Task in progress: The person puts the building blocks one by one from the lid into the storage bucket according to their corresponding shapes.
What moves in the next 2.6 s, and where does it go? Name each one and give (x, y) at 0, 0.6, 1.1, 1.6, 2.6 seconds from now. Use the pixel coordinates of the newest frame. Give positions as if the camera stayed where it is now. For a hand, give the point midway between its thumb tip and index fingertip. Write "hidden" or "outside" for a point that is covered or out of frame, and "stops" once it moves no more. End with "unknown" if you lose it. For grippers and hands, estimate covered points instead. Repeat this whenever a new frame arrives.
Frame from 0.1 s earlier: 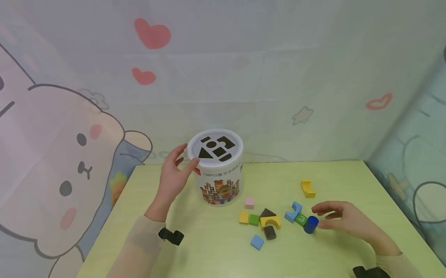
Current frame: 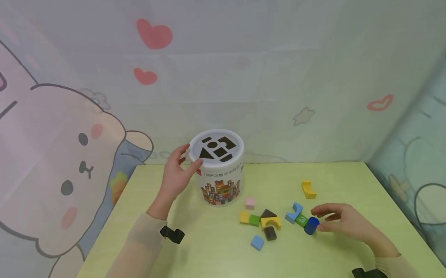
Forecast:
dark blue cylinder block: (311, 225) (312, 226) (312, 226) (302, 198) (223, 136)
right hand: (308, 213) (304, 216) (305, 216) (296, 190) (222, 132)

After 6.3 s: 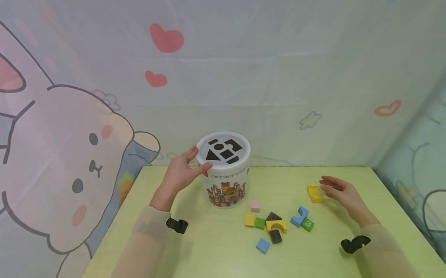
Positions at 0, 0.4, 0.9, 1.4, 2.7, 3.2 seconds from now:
yellow arch block: (314, 194) (314, 194) (314, 194) (314, 194) (293, 162) (267, 147)
right hand: (314, 179) (315, 187) (309, 189) (308, 191) (287, 161) (264, 146)

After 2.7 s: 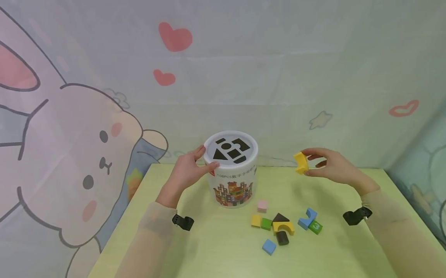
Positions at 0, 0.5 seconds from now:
yellow arch block: (302, 163) (275, 148)
right hand: (296, 161) (272, 146)

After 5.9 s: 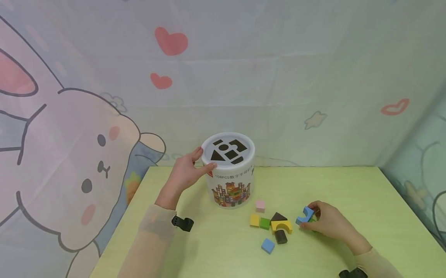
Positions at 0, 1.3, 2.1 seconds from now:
light blue arch block: (306, 216) (293, 188) (275, 151)
right hand: (297, 213) (285, 184) (268, 149)

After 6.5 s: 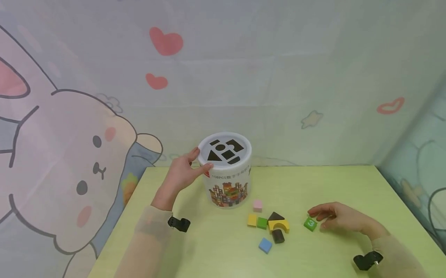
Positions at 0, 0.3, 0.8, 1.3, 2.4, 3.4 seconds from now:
green square block with number 3: (310, 224) (310, 224) (311, 225) (310, 221) (287, 181) (230, 140)
right hand: (306, 213) (304, 216) (303, 217) (303, 214) (282, 180) (229, 139)

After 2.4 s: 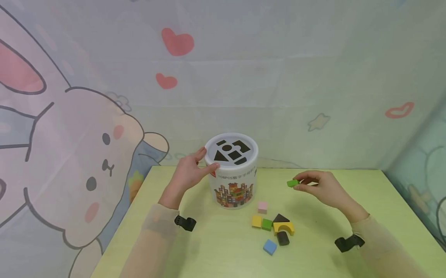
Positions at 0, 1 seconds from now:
green square block with number 3: (293, 183) (236, 141)
right hand: (288, 181) (235, 140)

